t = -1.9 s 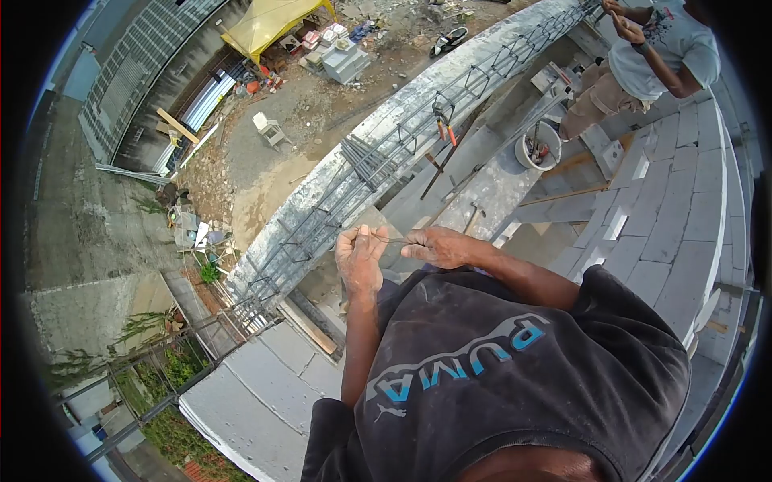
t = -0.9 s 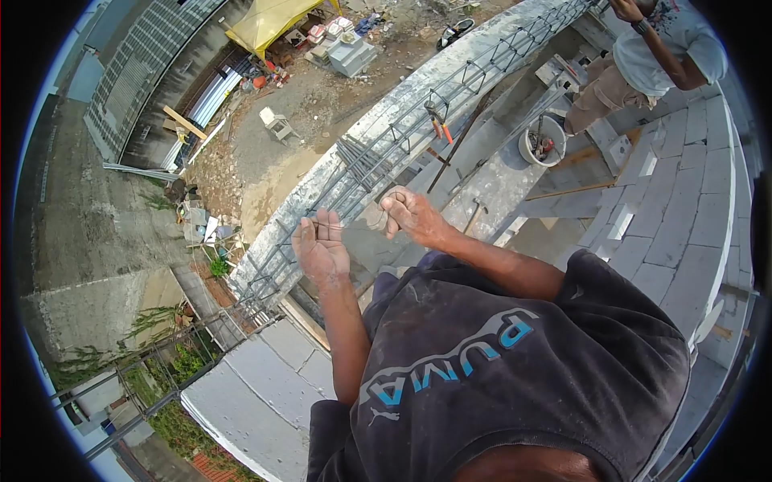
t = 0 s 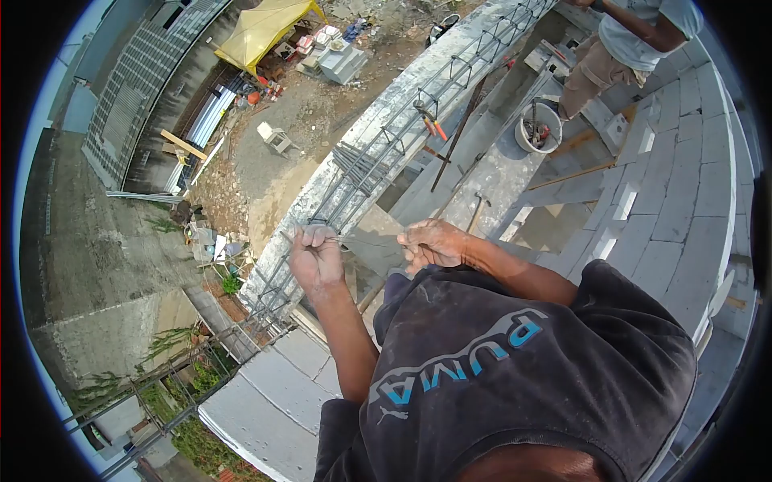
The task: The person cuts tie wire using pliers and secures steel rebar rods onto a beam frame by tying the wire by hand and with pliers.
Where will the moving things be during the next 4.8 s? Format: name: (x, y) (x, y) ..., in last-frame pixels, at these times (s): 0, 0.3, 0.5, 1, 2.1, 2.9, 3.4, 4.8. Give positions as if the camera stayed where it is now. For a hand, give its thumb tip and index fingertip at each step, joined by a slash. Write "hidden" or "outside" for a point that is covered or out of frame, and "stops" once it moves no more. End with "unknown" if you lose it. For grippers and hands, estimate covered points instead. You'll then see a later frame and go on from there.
thin tie wire: (372, 241) (386, 238) (399, 221) (418, 208) hidden hidden hidden hidden
short steel rebar rod: hidden hidden hidden hidden (343, 178) (312, 205) hidden hidden
left hand: (291, 227)/(294, 232) (326, 211)/(327, 212) (362, 198)/(359, 197) (396, 200)/(394, 204) (344, 169)/(344, 180) (308, 199)/(309, 201) (326, 208)/(326, 209) (344, 163)/(346, 170)
right hand: (403, 234)/(406, 248) (411, 229)/(405, 237) (405, 220)/(399, 234) (432, 210)/(427, 217) (452, 263)/(456, 268) (452, 262)/(453, 271) (416, 267)/(416, 272) (390, 183)/(391, 187)

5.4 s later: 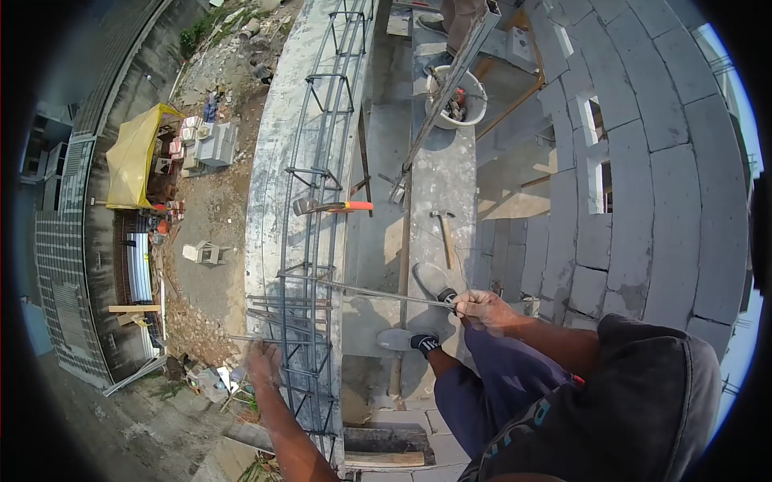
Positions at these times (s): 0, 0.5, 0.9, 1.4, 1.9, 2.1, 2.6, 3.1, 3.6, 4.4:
short steel rebar rod: (386, 294) (440, 170) (356, 76) (340, 66) stops
short steel rebar rod: (259, 340) (233, 345) (253, 313) (249, 312) (249, 314) (248, 314) (227, 378) (370, 317) (411, 278) (412, 288)
left hand: (254, 340)/(262, 339) (233, 334)/(234, 335) (259, 320)/(253, 322) (258, 320)/(250, 321) (257, 319)/(251, 321) (256, 320)/(249, 320) (217, 388)/(217, 384) (348, 329)/(348, 325) (279, 318)/(282, 325) (292, 278)/(293, 272)
right hand: (460, 303)/(456, 308) (497, 222)/(493, 225) (395, 107)/(393, 110) (370, 84)/(367, 91) (378, 93)/(376, 104) (405, 164)/(406, 176) (427, 301)/(429, 303) (416, 316)/(408, 320) (453, 289)/(443, 292) (453, 293)/(444, 296)

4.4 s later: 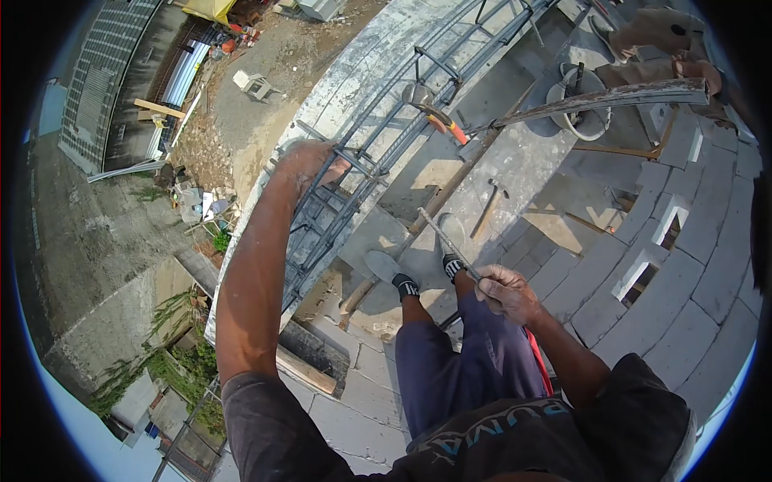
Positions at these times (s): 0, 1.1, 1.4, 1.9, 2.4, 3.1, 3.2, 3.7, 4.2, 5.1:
short steel rebar rod: (452, 247) (446, 255) (447, 257) (489, 245) (492, 236) (465, 281) (454, 287) (392, 310) (388, 314) (381, 321)
short steel rebar rod: hidden (267, 173) (291, 41) (445, 8) (462, 19) (460, 16) stops
short steel rebar rod: hidden hidden hidden hidden hidden (269, 266) (274, 266) (268, 264) (267, 262) (279, 245)
left hand: (338, 157)/(341, 151) (271, 173)/(270, 179) (280, 31)/(283, 34) (447, 1)/(449, 9) (461, 7)/(456, 17) (257, 252)/(255, 265) (271, 264)/(268, 268) (264, 250)/(269, 259) (273, 257)/(272, 267) (276, 235)/(284, 247)
right hand: (486, 280)/(474, 276) (481, 286)/(470, 281) (477, 288)/(466, 283) (514, 278)/(502, 274) (517, 269)/(505, 266) (482, 298)/(474, 295) (473, 306)/(466, 303) (419, 336)/(416, 334) (415, 341)/(412, 336) (404, 345)/(401, 342)

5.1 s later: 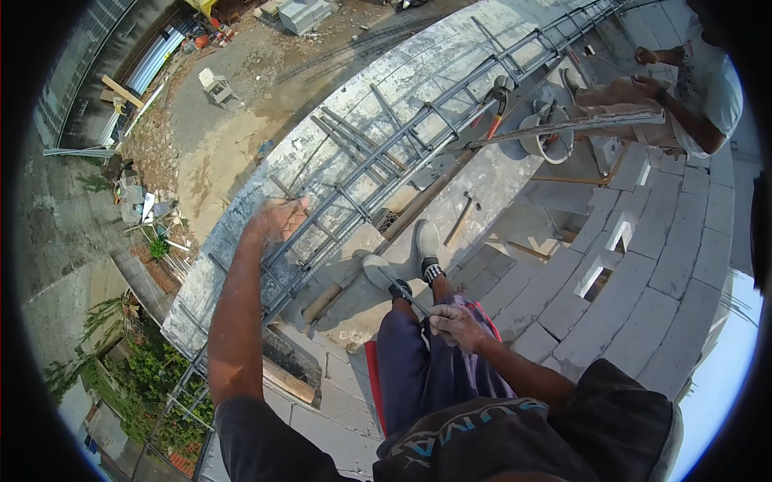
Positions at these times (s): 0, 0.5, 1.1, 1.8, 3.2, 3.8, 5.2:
short steel rebar rod: (407, 296) (435, 272) (466, 247) (499, 220) (487, 224) hidden (455, 247)
bunch of short rebar rods: (357, 145) (357, 145) (357, 145) (370, 139) (363, 155) (552, 195) hidden
left hand: (301, 196)/(303, 213) (247, 176)/(252, 191) (435, 182)/(422, 176) (437, 141)/(417, 138) (400, 173)/(373, 159) (557, 258)/(541, 246) (475, 243)/(484, 256)
right hand: (434, 318)/(427, 317) (453, 302)/(447, 304) (480, 270)/(473, 271) (519, 240)/(509, 242) (506, 244)/(497, 246) (512, 252)/(502, 252) (494, 278)/(484, 282)

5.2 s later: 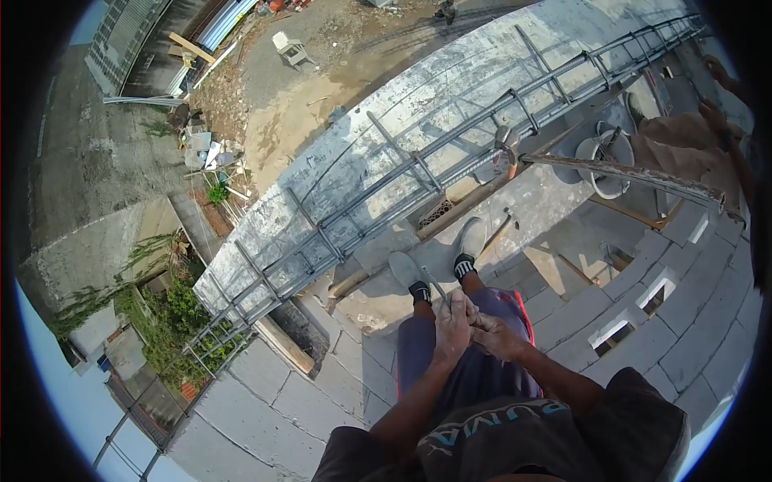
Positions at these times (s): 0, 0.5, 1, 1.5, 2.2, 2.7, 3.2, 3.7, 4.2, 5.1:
short steel rebar rod: (439, 289) (369, 308) (253, 337) (244, 263) (244, 264) (243, 262) (244, 267) (247, 266) stops
short steel rebar rod: (311, 221) (311, 221) (316, 223) (372, 297) (620, 168) (644, 84) (630, 118) (473, 271) (383, 202) (342, 202)
left hand: (456, 292)/(466, 305) (361, 308)/(375, 300) (252, 328)/(260, 319) (248, 268)/(246, 268) (252, 264)/(236, 262) (254, 259)/(241, 263) (248, 265)/(242, 268) (251, 265)/(252, 272) stops
right hand: (468, 330)/(459, 329) (410, 304)/(410, 305) (339, 257)/(341, 260) (395, 312)/(395, 316) (609, 216)/(603, 223) (646, 122)/(640, 125) (625, 195)/(618, 181) (500, 308)/(498, 311) (414, 250)/(412, 255) (366, 242)/(372, 243)

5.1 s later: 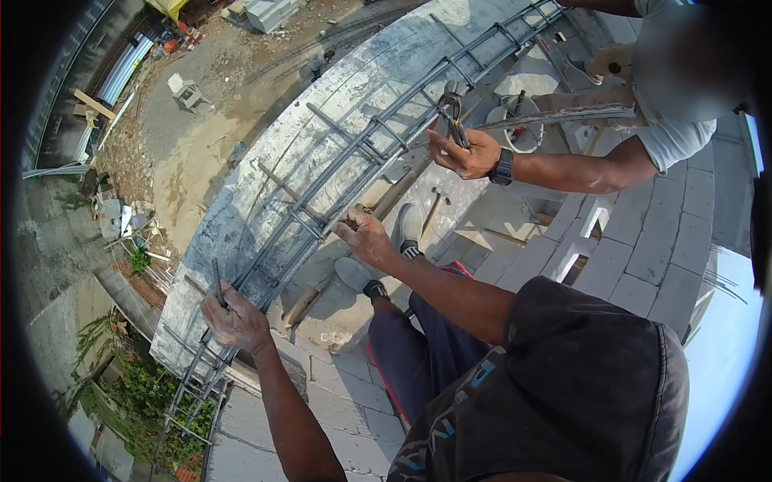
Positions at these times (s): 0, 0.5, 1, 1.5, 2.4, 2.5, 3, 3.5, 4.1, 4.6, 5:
thin tie wire: hidden hidden hidden hidden hidden hidden (366, 318) (372, 302) (375, 263) (359, 230) (346, 229)
short steel rebar rod: (218, 283) (219, 285) (215, 286) (219, 285) (179, 394) (201, 434) (339, 311) (333, 294) (338, 265) (290, 237) (284, 242)
left hand: (223, 284)/(221, 289) (223, 284)/(219, 287) (222, 287)/(214, 288) (224, 284)/(222, 289) (175, 417)/(179, 379) (205, 448)/(212, 410) (356, 313)/(356, 306) (359, 297)/(353, 292) (359, 269)/(354, 265) (307, 235)/(301, 231) (293, 258)/(296, 254)
right hand: (334, 226)/(339, 228) (380, 175)/(384, 178) (373, 179)/(375, 176) (371, 216)/(373, 222) (410, 288)/(403, 278) (413, 292)/(405, 284) (373, 314)/(364, 315) (383, 301)/(377, 303) (390, 266)/(384, 265) (373, 239)/(368, 239) (353, 236)/(346, 238)

